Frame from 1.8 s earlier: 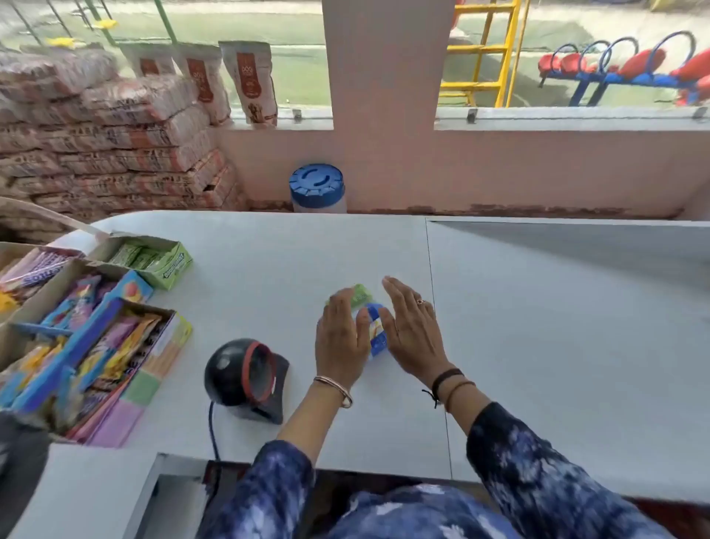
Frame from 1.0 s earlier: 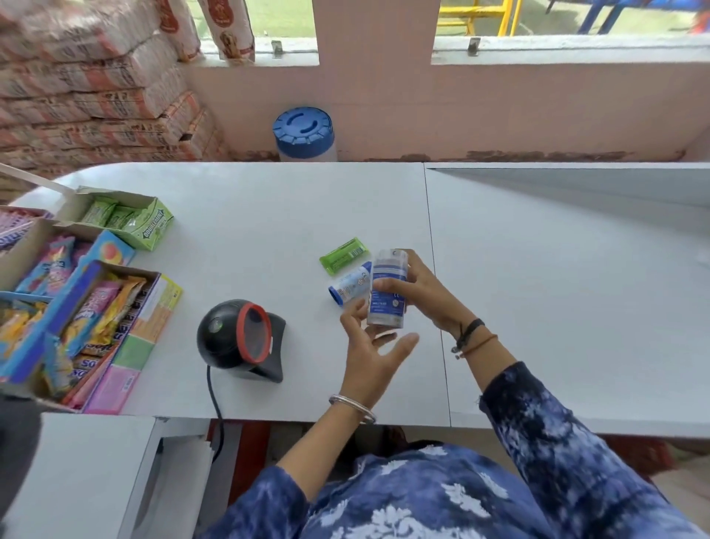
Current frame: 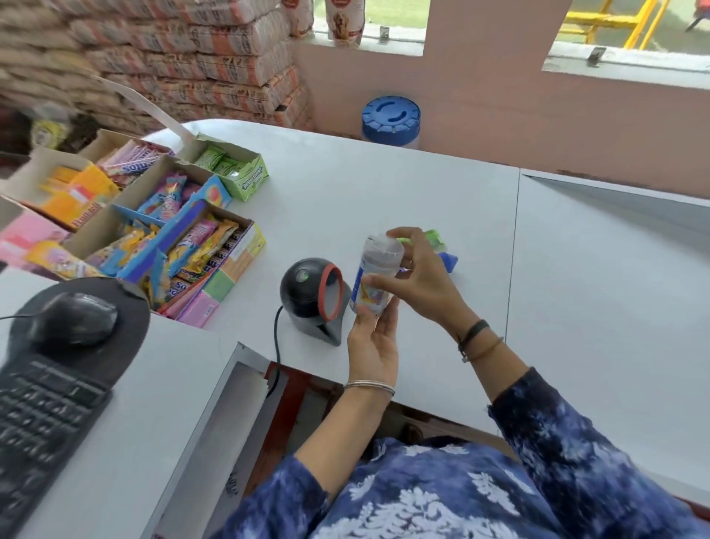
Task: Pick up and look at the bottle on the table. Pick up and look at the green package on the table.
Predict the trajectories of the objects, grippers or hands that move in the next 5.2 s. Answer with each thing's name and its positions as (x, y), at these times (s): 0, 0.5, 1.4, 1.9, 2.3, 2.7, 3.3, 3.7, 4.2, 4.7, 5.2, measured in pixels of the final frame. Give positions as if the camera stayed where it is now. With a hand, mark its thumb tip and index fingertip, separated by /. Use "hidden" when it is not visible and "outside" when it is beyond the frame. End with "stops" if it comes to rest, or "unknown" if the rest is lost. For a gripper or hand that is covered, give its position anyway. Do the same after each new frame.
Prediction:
clear bottle with blue label: (377, 273) (429, 232) (489, 219) stops
small bottle with pointed blue cap: (442, 263) (442, 263) (456, 257) (469, 244) (365, 275) (397, 264) (485, 256) stops
small green packet: (433, 240) (433, 240) (433, 240) (433, 240) (433, 240) (429, 243) (425, 247) (434, 275) (458, 268) (362, 299) (435, 259)
left hand: (366, 301)/(377, 285) (401, 284)/(397, 276) (473, 288)/(439, 278) (477, 278)/(449, 263) (362, 299)/(365, 283) (388, 287)/(394, 286) (418, 257)/(410, 252) (438, 282)/(440, 280) (464, 277)/(464, 267) (367, 304)/(368, 292) (437, 272)/(441, 260)
right hand: (365, 279)/(387, 239) (415, 238)/(448, 202) (466, 241)/(453, 237) (492, 219)/(475, 212) (363, 268)/(375, 244) (392, 257)/(407, 236) (475, 256)/(498, 242) (449, 280)/(449, 285) (483, 265)/(482, 268) (362, 312)/(372, 307) (450, 298)/(449, 291)

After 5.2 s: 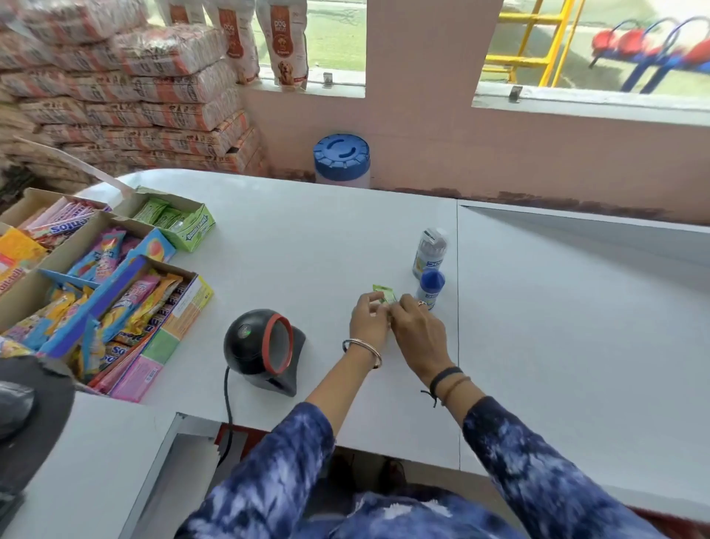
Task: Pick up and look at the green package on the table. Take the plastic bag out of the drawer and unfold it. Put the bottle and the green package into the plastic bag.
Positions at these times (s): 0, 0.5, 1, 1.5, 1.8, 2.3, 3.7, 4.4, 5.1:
small green packet: (384, 295) (398, 291) stops
white plastic bag: hidden hidden hidden hidden outside (309, 534) (376, 195) (396, 160) (404, 183)
left hand: (385, 309)/(388, 296) (369, 341)/(377, 332) outside outside outside (288, 504)/(285, 478) (347, 209)/(349, 203) (340, 197)/(320, 187) (368, 157)/(374, 160)
right hand: (400, 332)/(398, 327) (394, 349)/(388, 335) outside/(232, 525) outside outside (353, 469)/(357, 433) (391, 180)/(407, 180) (478, 115)/(460, 107) (434, 198)/(447, 163)

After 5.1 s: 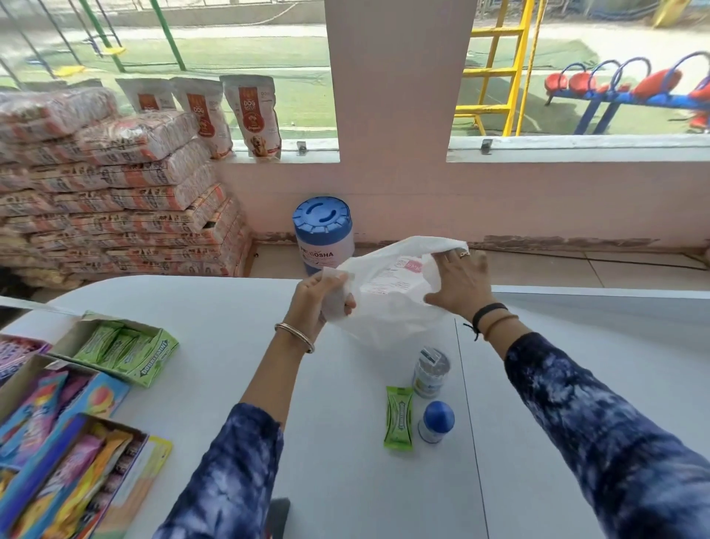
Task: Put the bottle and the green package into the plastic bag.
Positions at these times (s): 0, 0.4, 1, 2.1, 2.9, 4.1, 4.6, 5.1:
clear bottle with blue label: (429, 372) (430, 372) (399, 303) hidden (404, 321) (406, 330) (403, 322) (401, 314)
small bottle with pointed blue cap: (435, 421) (435, 421) (435, 421) (382, 330) (378, 336) (383, 337) hidden hidden
small green packet: (398, 418) (398, 418) (398, 418) (398, 418) (411, 426) (382, 368) (390, 351) (398, 334)
white plastic bag: (390, 291) (406, 301) (392, 310) (395, 330) (397, 342) (389, 318) (385, 273) (400, 324)
left hand: (346, 274)/(354, 279) (378, 307)/(379, 306) (366, 304)/(373, 310) (352, 316)/(363, 328) (358, 334)/(366, 348) (370, 318)/(376, 330) (343, 133)/(350, 146) (379, 345)/(368, 325)
right hand: (426, 298)/(435, 256) (417, 381)/(429, 348) (399, 307)/(401, 282) (389, 328)/(386, 314) (405, 429)/(423, 421) (429, 305)/(424, 305) (451, 92)/(424, 140) (444, 325)/(461, 295)

